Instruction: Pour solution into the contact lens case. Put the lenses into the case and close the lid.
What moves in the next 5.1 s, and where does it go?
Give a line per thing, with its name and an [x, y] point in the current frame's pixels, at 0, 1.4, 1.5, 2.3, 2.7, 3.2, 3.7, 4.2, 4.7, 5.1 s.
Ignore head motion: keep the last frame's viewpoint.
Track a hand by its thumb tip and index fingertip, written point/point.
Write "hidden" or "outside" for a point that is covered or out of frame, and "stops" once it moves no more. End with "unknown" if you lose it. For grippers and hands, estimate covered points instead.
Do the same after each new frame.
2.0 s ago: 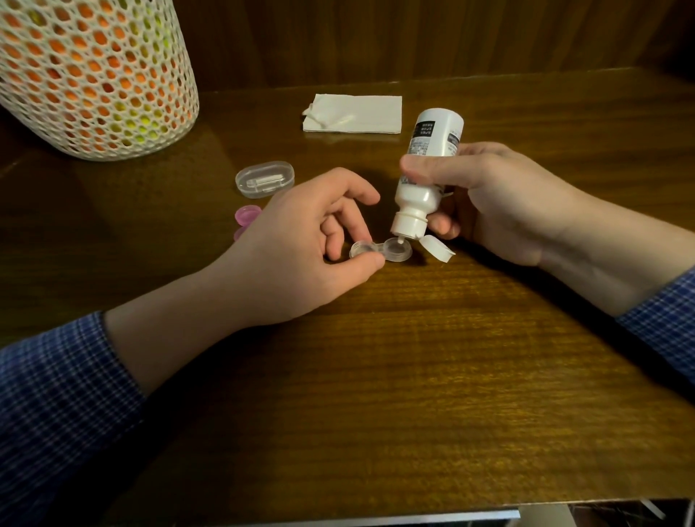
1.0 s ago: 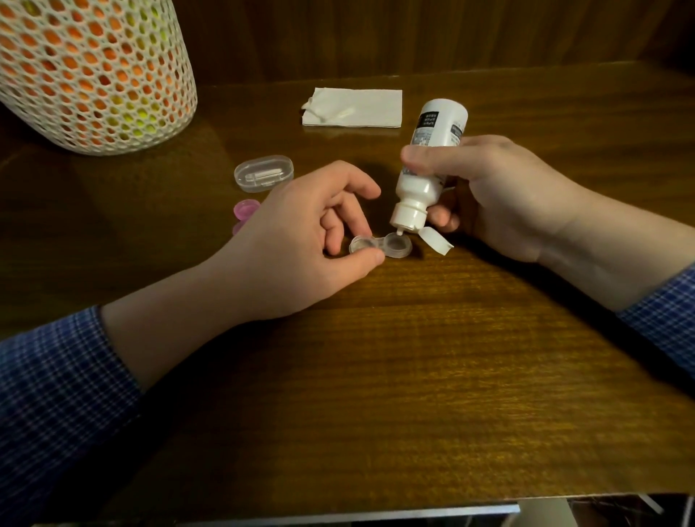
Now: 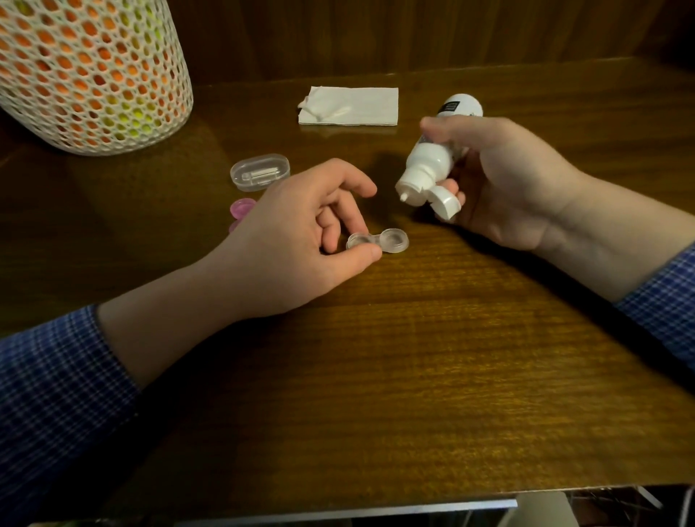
white solution bottle: [439, 149] [441, 136] [450, 130] [464, 78] [446, 99] [445, 109] [510, 95] [590, 90] [600, 79] [600, 79]
left hand: [380, 249]/[377, 189] [378, 252]/[378, 190] [380, 253]/[379, 191] [381, 64]/[322, 11] [346, 81]/[363, 51] [383, 122]/[378, 66] [498, 74]/outside [450, 69]/[462, 24] [207, 191]/[228, 177] [197, 213]/[216, 194]
right hand: [412, 128]/[415, 144] [432, 105]/[419, 132] [442, 99]/[421, 126] [470, 65]/[428, 78] [438, 98]/[435, 108] [441, 98]/[452, 126] [488, 121]/[503, 84] [556, 143]/[625, 93] [312, 178]/[306, 169] [225, 235]/[233, 202]

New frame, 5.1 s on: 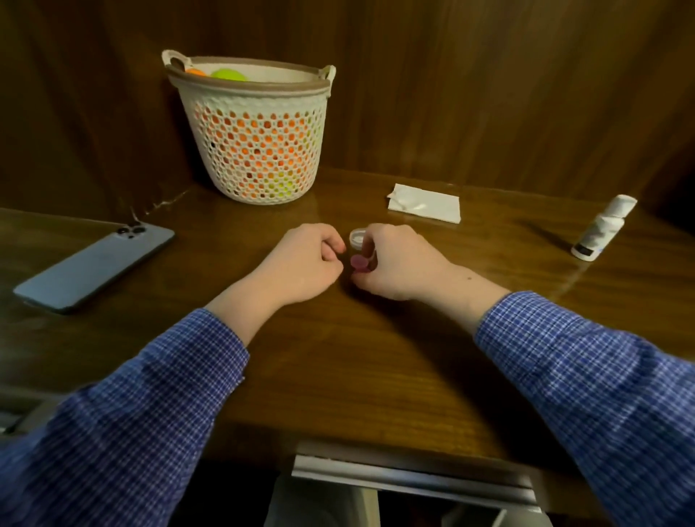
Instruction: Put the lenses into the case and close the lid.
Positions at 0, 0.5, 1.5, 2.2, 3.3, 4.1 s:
pink screw cap: [358, 278] [394, 283] [470, 293] [469, 299] stops
left hand: [333, 258]/[347, 249] [389, 268]/[408, 261] [452, 310]/[461, 262] [451, 308]/[454, 268] stops
right hand: [348, 277]/[359, 256] [452, 253]/[445, 252] [478, 304]/[476, 293] [474, 310]/[466, 297] [470, 311]/[469, 306] [465, 312]/[468, 307]

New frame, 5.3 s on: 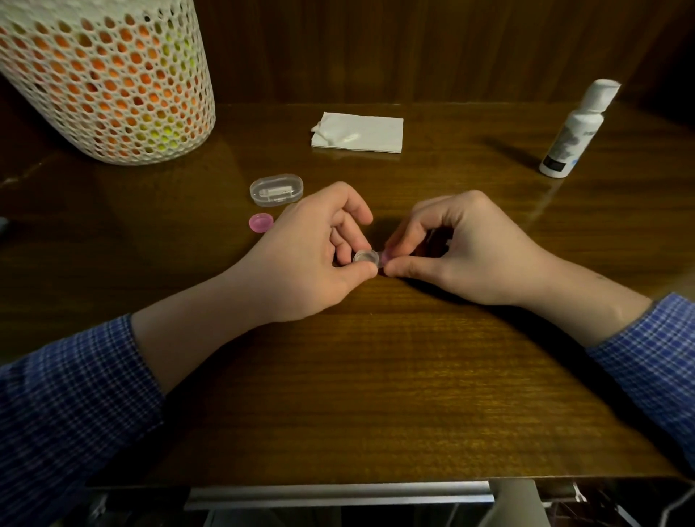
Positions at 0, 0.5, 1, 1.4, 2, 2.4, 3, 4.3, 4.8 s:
clear two-well contact lens case: [379, 261] [379, 260] [380, 262] [380, 261] [382, 259] [382, 254] [372, 257] [251, 278] [261, 277]
pink screw cap: [388, 259] [388, 258] [387, 259] [388, 260] [393, 254] [387, 243] [360, 249] [235, 278] [244, 277]
pink screw cap: [261, 223] [261, 223] [261, 223] [261, 223] [261, 223] [261, 223] [261, 223] [250, 225] [318, 223]
left hand: [378, 270]/[375, 221] [378, 271]/[375, 223] [376, 272]/[372, 227] [377, 271]/[368, 230] [380, 276]/[378, 222] [360, 274]/[378, 213] [370, 265]/[367, 198] [255, 289]/[248, 279] [266, 287]/[260, 279]
right hand: [386, 268]/[392, 263] [388, 272]/[392, 263] [388, 272]/[393, 265] [389, 274]/[397, 268] [394, 268]/[394, 256] [405, 250]/[396, 233] [376, 280]/[369, 219] [240, 224]/[268, 205] [307, 237]/[309, 229]

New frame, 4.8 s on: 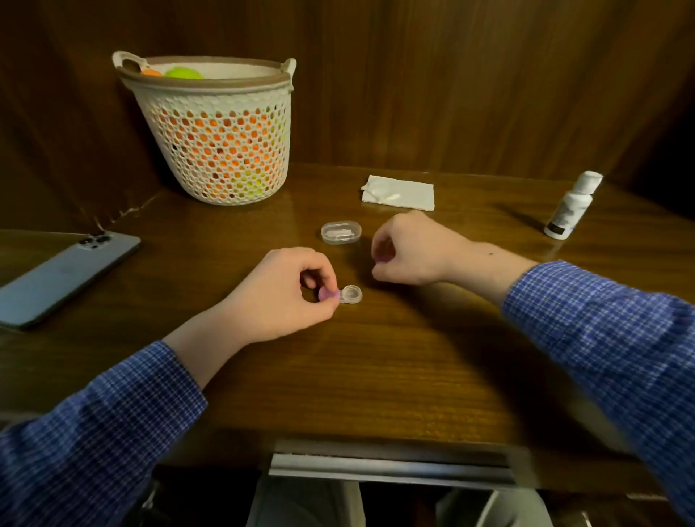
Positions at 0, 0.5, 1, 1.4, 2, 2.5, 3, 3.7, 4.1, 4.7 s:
clear two-well contact lens case: [340, 294] [397, 292] stops
pink screw cap: [328, 293] [384, 290] stops
pink screw cap: [382, 259] [428, 258] [416, 285] [416, 286] [415, 285] [415, 285] [414, 286] stops
left hand: [341, 303]/[341, 295] [396, 297]/[399, 292] stops
right hand: [368, 269]/[370, 263] [427, 270]/[428, 261] [410, 297]/[411, 287] [410, 298]/[408, 286] [414, 296]/[407, 286] [410, 295]/[406, 286] [416, 297]/[407, 288] [416, 297]/[410, 291] stops

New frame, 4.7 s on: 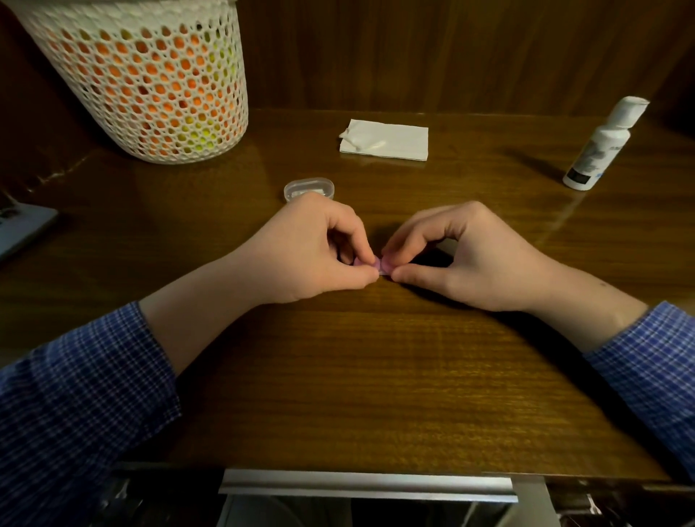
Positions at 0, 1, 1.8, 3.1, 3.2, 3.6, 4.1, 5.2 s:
clear two-well contact lens case: [380, 266] [377, 266] [378, 269] [371, 280] stops
pink screw cap: [366, 263] [372, 262] [370, 265] [357, 275] stops
pink screw cap: [389, 264] [384, 263] [385, 267] [385, 281] stops
clear oval hinged box: [309, 190] [309, 190] [309, 190] [332, 198] [340, 198] [350, 205] [356, 214] [353, 238]
left hand: [378, 276]/[378, 268] [379, 273]/[383, 264] [379, 275]/[381, 268] [329, 203]/[342, 184] [342, 199]/[354, 184] [349, 208]/[361, 195] [345, 224]/[359, 194] [343, 259]/[352, 188]
right hand: [393, 277]/[391, 271] [386, 272]/[383, 269] [390, 276]/[381, 269] [365, 198]/[357, 186] [363, 197]/[356, 184] [358, 204]/[350, 193] [359, 195]/[353, 190] [379, 298]/[383, 280]

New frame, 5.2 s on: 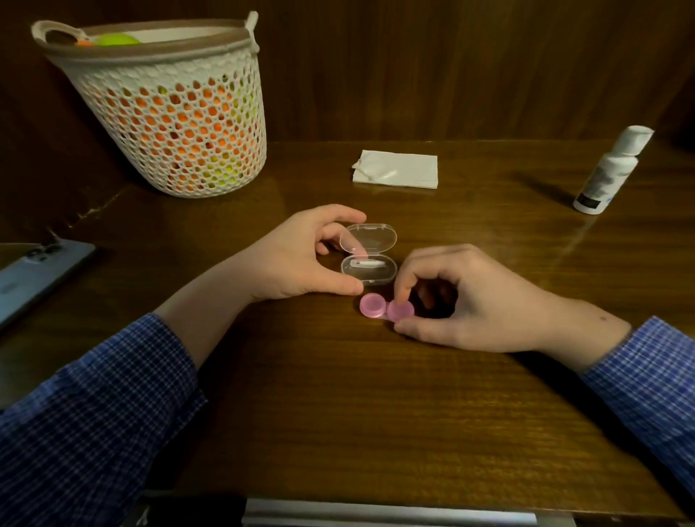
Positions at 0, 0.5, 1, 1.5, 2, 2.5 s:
clear two-well contact lens case: [387, 310] [381, 281] [376, 279] [376, 276] [375, 273] [357, 256]
pink screw cap: [374, 305] [369, 281] [364, 278] [364, 276] [367, 273] [350, 256]
pink screw cap: [401, 311] [394, 277] [388, 277] [388, 274] [383, 272] [366, 256]
clear oval hinged box: [368, 267] [374, 275] [374, 276] [375, 273] [375, 271] [359, 254]
left hand: [359, 288]/[366, 218] [363, 294]/[375, 227] [367, 294]/[377, 241] [369, 292]/[374, 269] [370, 274]/[374, 267] [348, 254]/[357, 250]
right hand: [396, 328]/[398, 310] [395, 280]/[382, 270] [394, 281]/[378, 273] [397, 262]/[392, 259] [395, 274]/[383, 269] [393, 268]/[365, 246]

